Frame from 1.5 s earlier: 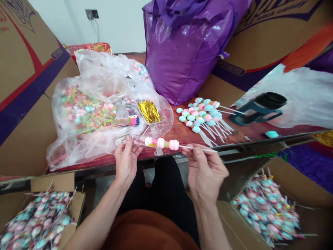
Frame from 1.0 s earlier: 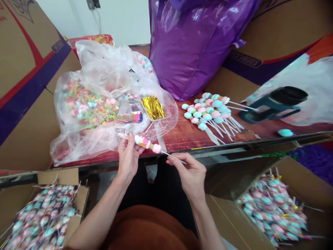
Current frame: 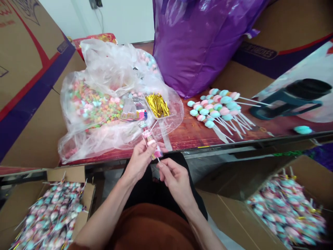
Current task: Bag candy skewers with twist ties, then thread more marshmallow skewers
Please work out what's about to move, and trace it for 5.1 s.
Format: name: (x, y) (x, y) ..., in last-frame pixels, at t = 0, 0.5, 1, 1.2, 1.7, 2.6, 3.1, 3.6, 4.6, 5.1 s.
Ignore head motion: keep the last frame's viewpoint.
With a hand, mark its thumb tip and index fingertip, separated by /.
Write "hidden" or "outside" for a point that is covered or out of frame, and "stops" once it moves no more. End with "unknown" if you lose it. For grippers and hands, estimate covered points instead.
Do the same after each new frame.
pink and white marshmallow skewer: (151, 145) (147, 137) (137, 128) (137, 125) (140, 122) (153, 126) (151, 131) (150, 129) (153, 142) (214, 142)
clear printed candy sleeve: (149, 140) (145, 134) (137, 124) (137, 122) (140, 121) (153, 125) (151, 129) (151, 128) (153, 141) (214, 141)
gold twist tie: hidden hidden hidden hidden hidden (142, 134) (147, 146) hidden hidden hidden
left hand: (158, 143)/(159, 144) (155, 145)/(159, 144) (142, 136)/(141, 140) (141, 135)/(139, 138) (141, 131)/(138, 134) (150, 137)/(147, 142) (147, 144)/(147, 146) (149, 142)/(147, 143) (147, 139)/(152, 156) (162, 127)/(163, 132)
right hand: (157, 161)/(157, 171) (154, 153)/(152, 163) (161, 112)/(157, 114) (158, 111)/(157, 112) (167, 107)/(162, 109) (150, 143)/(150, 146) (149, 145)/(152, 149) (151, 143)/(150, 147) (160, 145)/(155, 151) (211, 165)/(210, 166)

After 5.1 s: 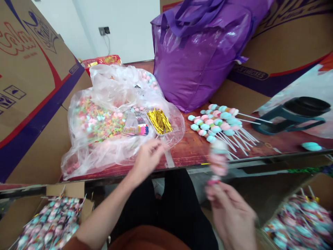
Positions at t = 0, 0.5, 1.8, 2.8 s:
clear printed candy sleeve: hidden (138, 129) (156, 156) (140, 147)
left hand: (164, 144)/(165, 149) (138, 120)/(138, 123) (149, 148)/(144, 151) (136, 140)/(135, 146)
right hand: (217, 187)/(216, 188) (239, 180)/(238, 180) (189, 145)/(185, 155) (201, 169)/(198, 170)

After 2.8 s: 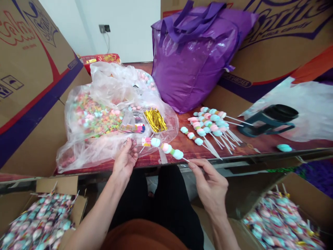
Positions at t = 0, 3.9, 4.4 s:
blue and pink marshmallow skewer: (168, 149) (76, 168) (91, 159)
clear printed candy sleeve: (136, 142) (63, 158) (84, 154)
left hand: (132, 136)/(131, 141) (60, 154)/(78, 153) (81, 149)/(91, 152)

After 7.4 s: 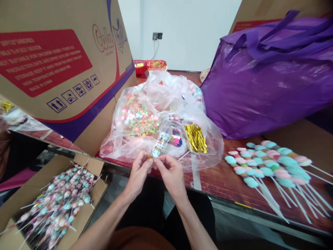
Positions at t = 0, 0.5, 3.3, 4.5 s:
blue and pink marshmallow skewer: (161, 144) (157, 144) outside hidden
clear printed candy sleeve: (161, 143) (158, 143) outside hidden
left hand: (154, 158)/(150, 162) (154, 155)/(150, 160) (178, 219)/(200, 240) (178, 130)/(177, 132)
right hand: (154, 158)/(154, 164) (155, 160)/(155, 165) (203, 240)/(200, 245) unknown

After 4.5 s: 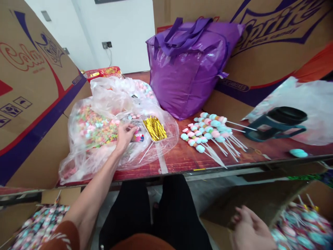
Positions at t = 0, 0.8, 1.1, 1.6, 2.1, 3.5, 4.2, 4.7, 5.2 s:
blue, white and pink marshmallow skewer: hidden hidden hidden hidden hidden (148, 175) (140, 173) stops
clear printed candy sleeve: (133, 136) (135, 180) (138, 168) (144, 171) (144, 162) (129, 167) (132, 165) (133, 167) (134, 167)
left hand: (136, 128)/(136, 130) (139, 171)/(136, 165) (144, 168)/(143, 170) (144, 165)/(143, 170) (139, 154)/(136, 159) (125, 159)/(127, 161) (141, 167)/(144, 169) (138, 166)/(142, 169) (139, 170)/(144, 171)

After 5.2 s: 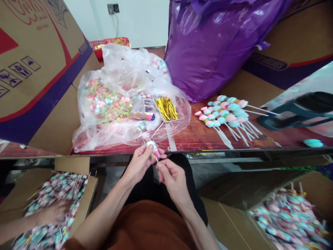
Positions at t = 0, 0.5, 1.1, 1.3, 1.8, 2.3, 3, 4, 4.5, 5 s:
blue, white and pink marshmallow skewer: (151, 148) (148, 140) (143, 129) (143, 126) (155, 130) (155, 133) (164, 137) (174, 144) (234, 164) hidden
clear printed candy sleeve: (148, 140) (144, 136) (143, 126) (143, 124) (156, 128) (156, 131) (164, 136) (173, 141) (234, 162) hidden
gold twist tie: hidden hidden hidden hidden (144, 141) (144, 141) (153, 150) (176, 157) (227, 179) hidden
left hand: (154, 143)/(157, 146) (156, 148)/(159, 147) (145, 138)/(142, 145) (144, 136)/(141, 140) (150, 140)/(146, 141) (151, 142)/(146, 149) (160, 150)/(157, 150) (173, 153)/(175, 170) (194, 152)/(195, 158) (149, 106)/(148, 108)
right hand: (156, 162)/(155, 171) (155, 150)/(153, 162) (173, 112)/(170, 114) (174, 112)/(172, 112) (153, 145)/(152, 148) (154, 148)/(152, 153) (159, 149)/(160, 154) (184, 160)/(178, 163) (229, 188)/(224, 196) (214, 164)/(213, 163)

